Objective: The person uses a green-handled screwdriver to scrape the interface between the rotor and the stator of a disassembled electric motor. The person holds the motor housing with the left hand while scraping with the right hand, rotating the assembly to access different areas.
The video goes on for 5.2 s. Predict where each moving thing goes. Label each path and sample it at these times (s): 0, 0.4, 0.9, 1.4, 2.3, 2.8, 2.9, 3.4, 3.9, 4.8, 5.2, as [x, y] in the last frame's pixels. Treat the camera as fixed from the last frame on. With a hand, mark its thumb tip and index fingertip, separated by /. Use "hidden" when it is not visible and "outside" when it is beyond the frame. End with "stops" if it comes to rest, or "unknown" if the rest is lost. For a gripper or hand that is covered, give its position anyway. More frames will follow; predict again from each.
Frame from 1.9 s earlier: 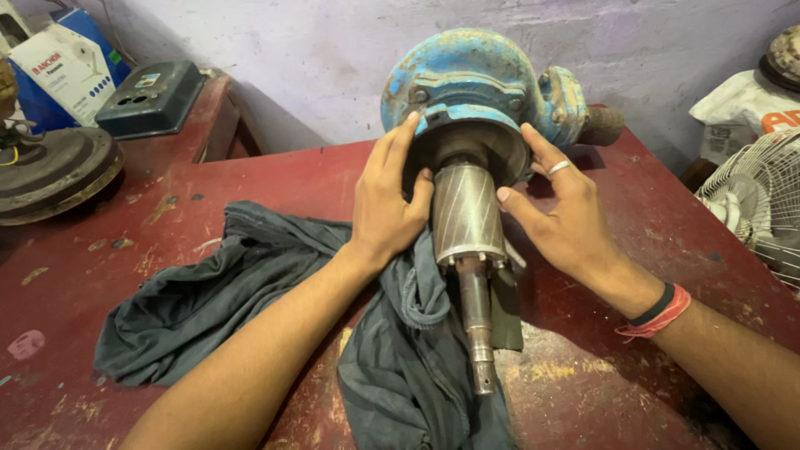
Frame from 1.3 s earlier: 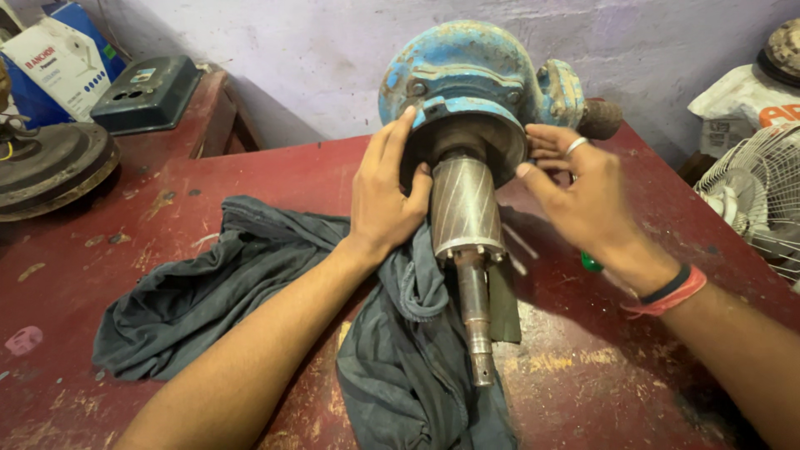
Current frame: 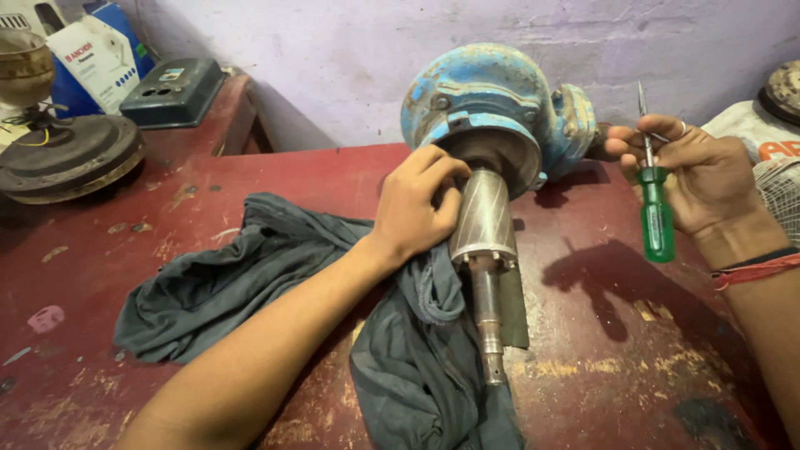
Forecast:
blue motor housing with rotor and shaft: [481, 162] [480, 146] [479, 158] [475, 154] [488, 144] [476, 158] [474, 159] [475, 159] [502, 191] [480, 152] [458, 146]
green-handled screwdriver: [652, 181] [621, 171] [688, 143] [605, 204] [611, 253] [500, 372] [506, 373] [558, 401] [701, 401] hidden hidden
left hand: [450, 184]/[465, 171] [526, 235]/[522, 185] [495, 201]/[454, 155] [493, 191]/[500, 207] [449, 166]/[436, 170] [421, 154]/[415, 141] [421, 153]/[412, 159] [416, 157]/[409, 167] [442, 198]/[406, 212] [424, 170]/[398, 200] [414, 167]/[393, 206]
right hand: [665, 156]/[646, 130] [617, 147]/[603, 126] [630, 116]/[595, 121] [554, 181]/[539, 175] [543, 217]/[559, 207] [463, 356]/[468, 342] [446, 352]/[476, 351] [491, 364]/[523, 380] outside [466, 136]/[463, 153] [462, 110]/[453, 127]

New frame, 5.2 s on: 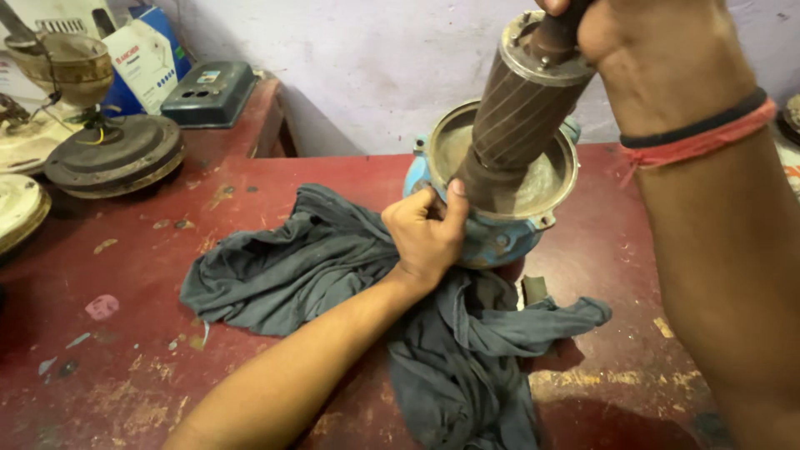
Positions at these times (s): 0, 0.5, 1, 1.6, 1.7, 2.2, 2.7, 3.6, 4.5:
green-handled screwdriver: hidden outside [728, 117] [642, 198] [638, 186] [631, 123] [630, 130] [615, 143] [611, 162]
left hand: [461, 182]/[437, 217] [431, 156]/[417, 184] [423, 140]/[415, 114] [421, 145]/[437, 117] [421, 143]/[437, 116] [417, 143]/[431, 117] stops
right hand: [510, 131]/[498, 145] outside/[726, 27] [636, 90]/[650, 94] [568, 180]/[577, 187] [560, 166]/[568, 172] [558, 144]/[562, 147] [548, 153]/[555, 147] [546, 161]/[550, 156] [536, 163]/[546, 158]

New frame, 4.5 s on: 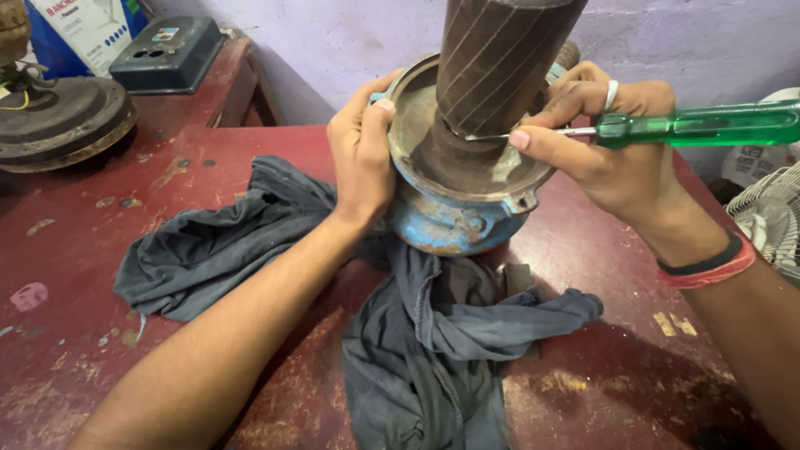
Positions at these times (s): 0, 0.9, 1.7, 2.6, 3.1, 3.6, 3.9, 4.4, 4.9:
green-handled screwdriver: [619, 130] [604, 155] [621, 139] [612, 141] [623, 135] [617, 137] [622, 136] [600, 156] [626, 146]
right hand: [525, 130]/[537, 125] [513, 133]/[527, 131] [525, 134]/[542, 136] [524, 136]/[536, 130] [527, 135]/[533, 130] [520, 136]/[533, 139] [520, 136]/[536, 132] [516, 137]/[533, 133] [530, 137]/[543, 141]

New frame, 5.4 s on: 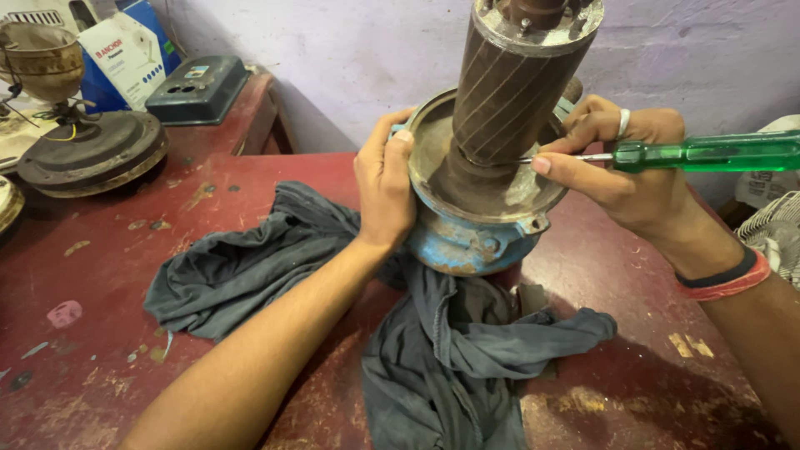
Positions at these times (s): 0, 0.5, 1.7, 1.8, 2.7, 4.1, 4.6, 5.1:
green-handled screwdriver: [632, 156] [650, 142] [596, 312] [584, 351] [664, 100] [653, 101] stops
right hand: [545, 160]/[553, 159] [555, 159]/[564, 168] [539, 325]/[533, 311] [543, 361]/[532, 349] [585, 137]/[595, 132] [573, 134]/[589, 136] stops

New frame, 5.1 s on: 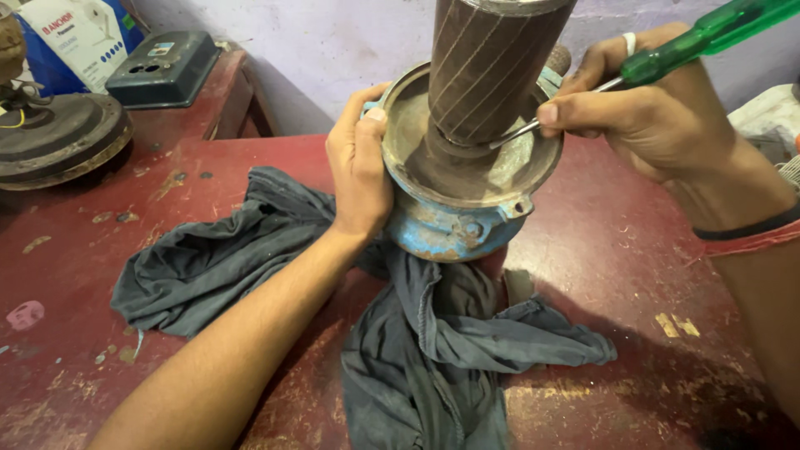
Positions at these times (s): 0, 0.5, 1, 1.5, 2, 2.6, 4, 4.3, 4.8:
green-handled screwdriver: [644, 67] [649, 60] [645, 68] [634, 69] [642, 70] [637, 70] [630, 75] [635, 77] [645, 98]
right hand: [556, 106]/[572, 109] [559, 103]/[576, 104] [558, 104]/[571, 105] [550, 114]/[563, 116] [547, 111]/[557, 112] [546, 111]/[556, 112] [542, 113]/[553, 124] [538, 115]/[554, 128] [544, 121]/[560, 137]

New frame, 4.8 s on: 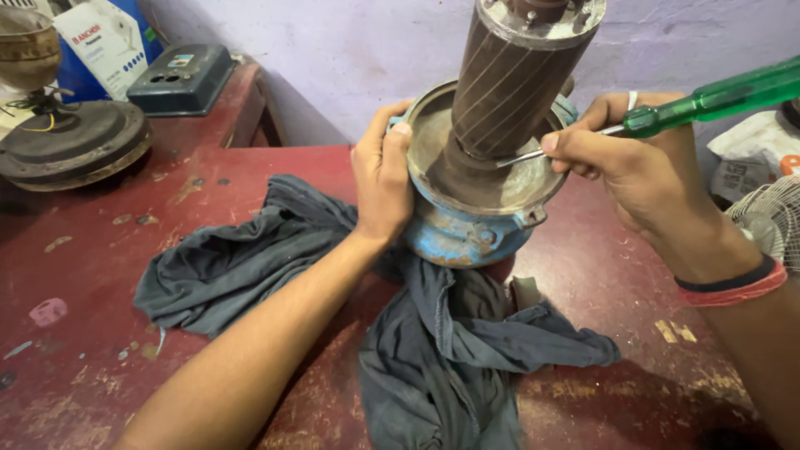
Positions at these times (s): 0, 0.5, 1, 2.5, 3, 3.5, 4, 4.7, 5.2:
green-handled screwdriver: [645, 121] [645, 137] [678, 144] [644, 93] [626, 98] [646, 79] [554, 104] [582, 70] [612, 69]
right hand: [553, 139]/[567, 154] [553, 145]/[558, 157] [588, 146]/[601, 169] [589, 109]/[585, 120] [567, 119]/[574, 131] [604, 102]/[600, 109] [576, 80]/[576, 90] [570, 97]/[579, 101] [569, 102]/[584, 109]

